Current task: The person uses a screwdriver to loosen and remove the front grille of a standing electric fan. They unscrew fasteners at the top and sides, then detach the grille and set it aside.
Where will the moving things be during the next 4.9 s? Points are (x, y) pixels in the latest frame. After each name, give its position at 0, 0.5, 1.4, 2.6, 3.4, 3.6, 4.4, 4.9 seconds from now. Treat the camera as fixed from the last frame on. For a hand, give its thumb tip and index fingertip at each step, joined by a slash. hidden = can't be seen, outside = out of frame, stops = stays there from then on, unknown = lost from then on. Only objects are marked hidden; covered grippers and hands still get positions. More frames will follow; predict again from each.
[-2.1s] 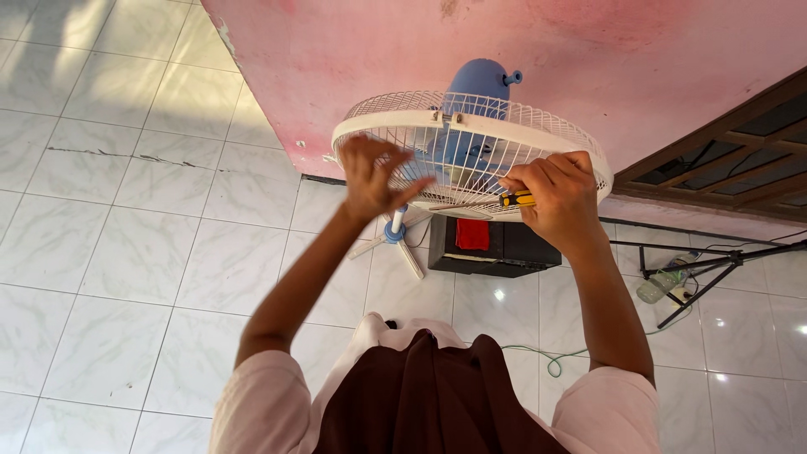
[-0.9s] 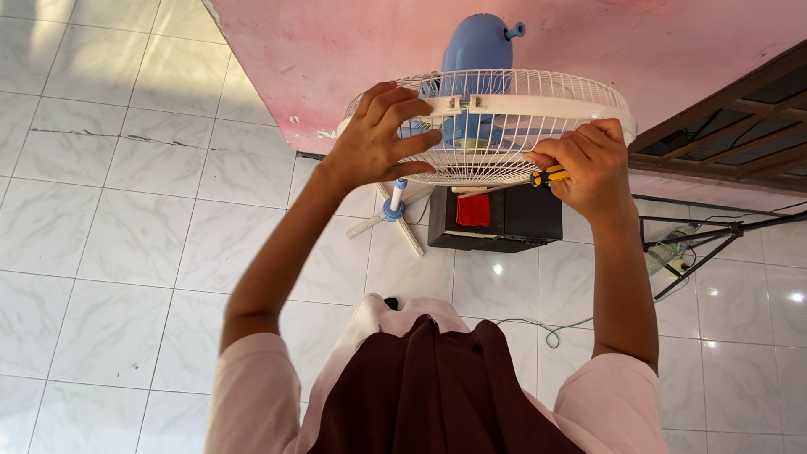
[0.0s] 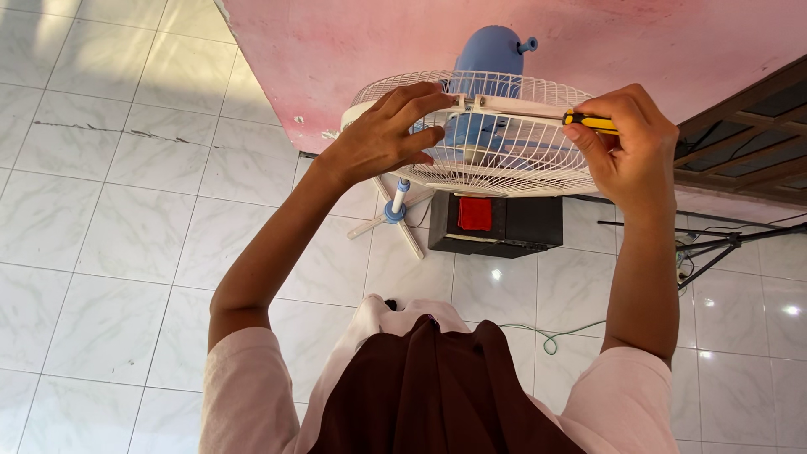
yellow and black screwdriver: (562, 119) (563, 117) (562, 120) (553, 116) (586, 108) (560, 114) (548, 103) (547, 98)
left hand: (429, 166)/(437, 138) (428, 167)/(437, 140) (429, 165)/(436, 138) (422, 167)/(423, 142) (419, 169)/(419, 141) (418, 166)/(420, 141) (427, 171)/(425, 153) (424, 172)/(423, 152)
right hand: (563, 125)/(583, 116) (563, 123)/(583, 116) (561, 128)/(584, 116) (594, 108)/(592, 112) (605, 117)/(596, 96) (559, 130)/(572, 103) (541, 125)/(562, 105) (540, 121)/(559, 96)

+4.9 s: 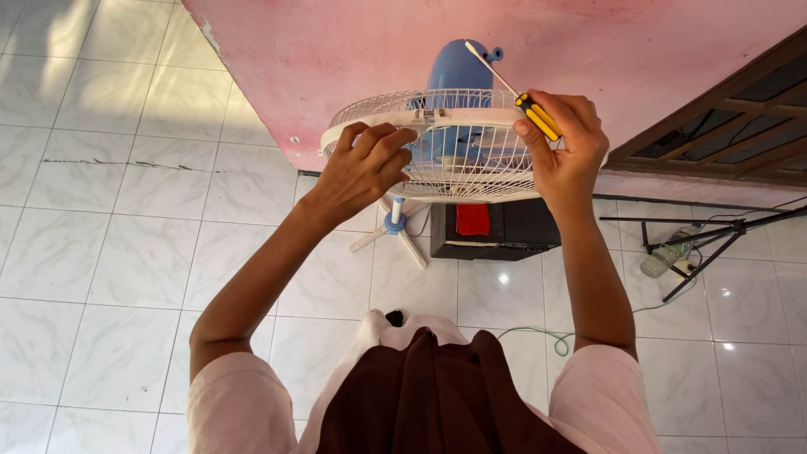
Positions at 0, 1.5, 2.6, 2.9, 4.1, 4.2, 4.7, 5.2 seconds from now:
yellow and black screwdriver: (518, 97) (541, 69) (540, 142) (527, 171) (573, 269) (579, 269) (589, 258) (559, 252)
white wire front fan grille: (462, 172) (452, 176) (438, 205) (449, 207) (501, 242) (506, 239) (522, 231) (503, 232)
left hand: (407, 177)/(404, 158) (400, 191)/(392, 182) (375, 216)/(361, 199) (321, 199)/(327, 198) (433, 269)/(420, 252) (434, 267)/(426, 251) (457, 269)/(442, 248) (450, 274)/(437, 252)
right hand: (513, 120)/(531, 94) (538, 89)/(550, 66) (539, 162)/(555, 144) (525, 192)/(545, 175) (577, 265)/(572, 266) (580, 267)/(575, 268) (586, 250)/(594, 250) (556, 246)/(555, 247)

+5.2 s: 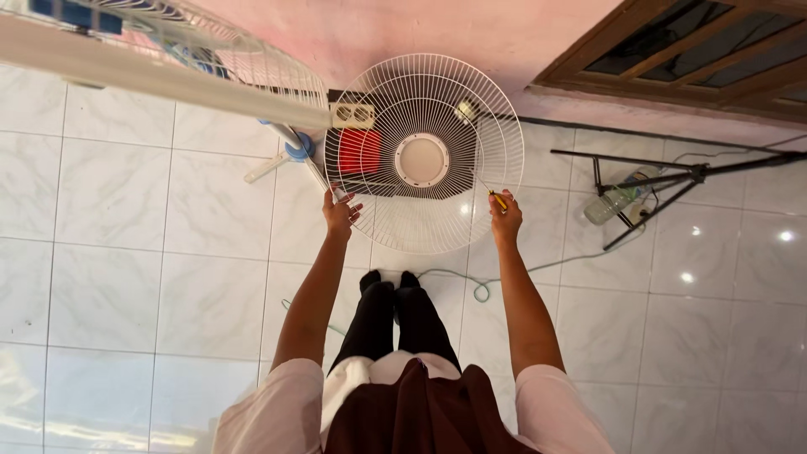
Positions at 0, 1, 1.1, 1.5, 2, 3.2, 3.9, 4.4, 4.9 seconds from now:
yellow and black screwdriver: (492, 193) (481, 202) (481, 203) (477, 206) (474, 188) (455, 166) stops
white wire front fan grille: (422, 156) (424, 147) (423, 147) (418, 147) (406, 129) (384, 116) stops
left hand: (348, 207)/(336, 175) (346, 192)/(336, 158) (345, 192)/(335, 159) (336, 191)/(333, 164) (326, 185)/(320, 159) (313, 161)/(288, 143) (290, 145)/(282, 131) (303, 155)/(282, 148) (308, 162)/(291, 156)
right hand: (487, 184)/(489, 185) (479, 193)/(481, 192) (477, 193)/(481, 193) (475, 198)/(476, 195) (475, 183)/(473, 179) (453, 157)/(452, 159) (453, 148)/(453, 148) (453, 147)/(456, 147) (453, 152)/(451, 157)

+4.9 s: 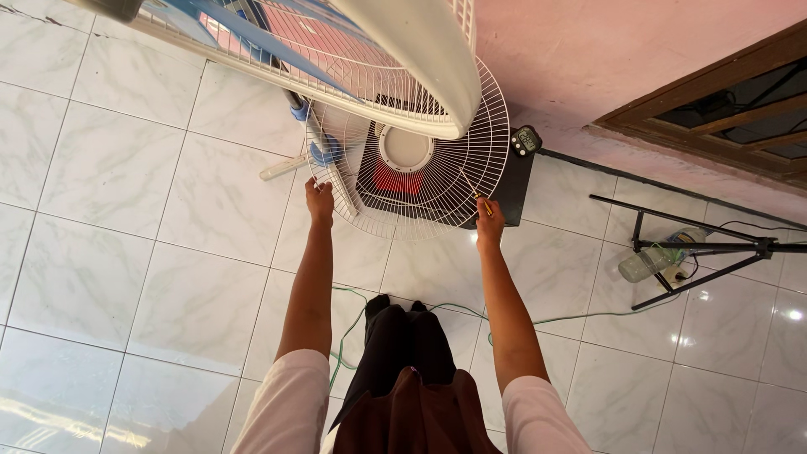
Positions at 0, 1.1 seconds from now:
yellow and black screwdriver: (480, 197) (477, 174)
left hand: (331, 177)/(314, 169) (300, 148)/(303, 143)
right hand: (478, 186)/(475, 190) (476, 164)/(482, 164)

